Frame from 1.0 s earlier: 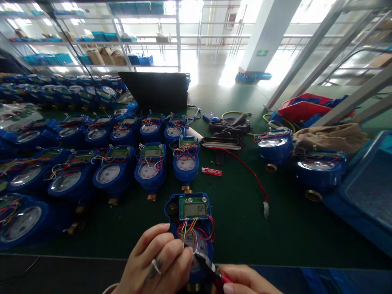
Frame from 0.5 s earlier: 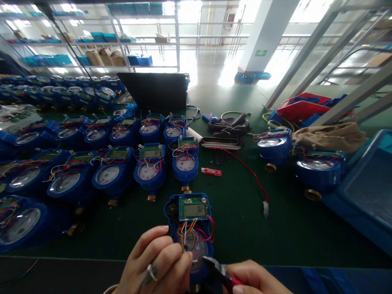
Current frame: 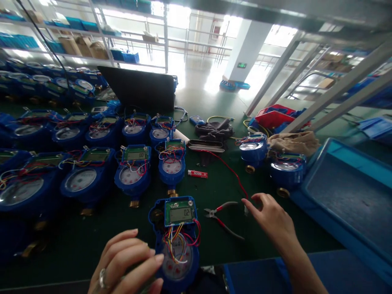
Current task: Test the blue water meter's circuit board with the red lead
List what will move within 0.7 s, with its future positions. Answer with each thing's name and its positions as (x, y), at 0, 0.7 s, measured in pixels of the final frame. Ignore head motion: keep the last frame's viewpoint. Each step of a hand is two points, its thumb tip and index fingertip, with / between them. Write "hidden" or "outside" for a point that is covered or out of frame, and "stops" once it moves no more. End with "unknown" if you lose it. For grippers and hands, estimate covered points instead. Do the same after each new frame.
red test lead with probe: (235, 176) (212, 170)
left hand: (147, 260)/(160, 261) (177, 228)/(171, 198)
right hand: (242, 198)/(248, 201) (207, 209)/(209, 205)

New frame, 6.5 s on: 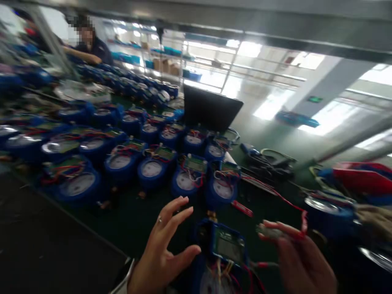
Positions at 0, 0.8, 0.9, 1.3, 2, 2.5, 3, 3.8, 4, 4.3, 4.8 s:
red test lead with probe: (294, 207) (283, 216) (284, 216) (281, 214) (281, 213) (280, 213) (278, 209) (281, 215) (280, 214) (282, 216) (278, 213)
left hand: (195, 246)/(191, 212) (221, 260)/(224, 224) (220, 261)/(223, 224) (218, 260)/(221, 224) (218, 258)/(222, 225) (218, 261)/(223, 225) (219, 260)/(224, 225) (218, 257)/(222, 224) (218, 254)/(222, 223) (218, 252)/(224, 223) (218, 257)/(223, 225)
right hand: (277, 243)/(272, 233) (263, 271)/(258, 259) (261, 269)/(257, 259) (260, 265)/(255, 256) (257, 265)/(252, 255) (257, 272)/(250, 255) (257, 266)/(250, 256) (262, 271)/(257, 261) (261, 271)/(255, 260) (259, 271)/(254, 259) (257, 269)/(249, 254)

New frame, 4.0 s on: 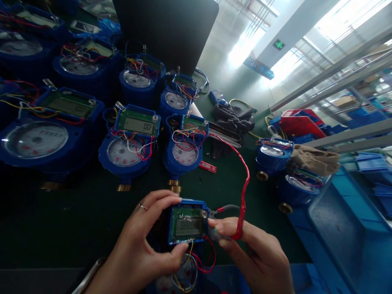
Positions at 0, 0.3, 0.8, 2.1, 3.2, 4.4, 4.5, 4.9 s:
right hand: (222, 240)/(218, 235) (220, 238)/(217, 233) (218, 237)/(211, 228) (218, 237)/(210, 227) (220, 240)/(214, 233) (218, 235)/(213, 227) (223, 235)/(217, 228) (227, 236)/(221, 231)

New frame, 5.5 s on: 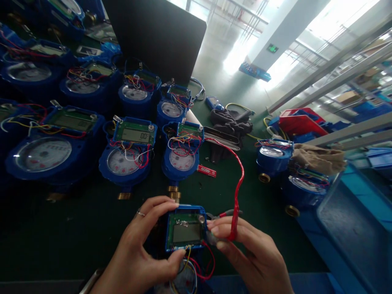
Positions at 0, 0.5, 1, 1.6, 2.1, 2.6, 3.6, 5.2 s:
red test lead with probe: (242, 176) (241, 175) (241, 174) (241, 175) (242, 175) (254, 177) (240, 176) (231, 172)
right hand: (218, 244)/(213, 238) (217, 242)/(211, 237) (216, 239)/(210, 232) (216, 238)/(211, 232) (216, 240)/(213, 236) (229, 234)/(223, 229) (216, 238)/(212, 235) (211, 238)/(205, 238)

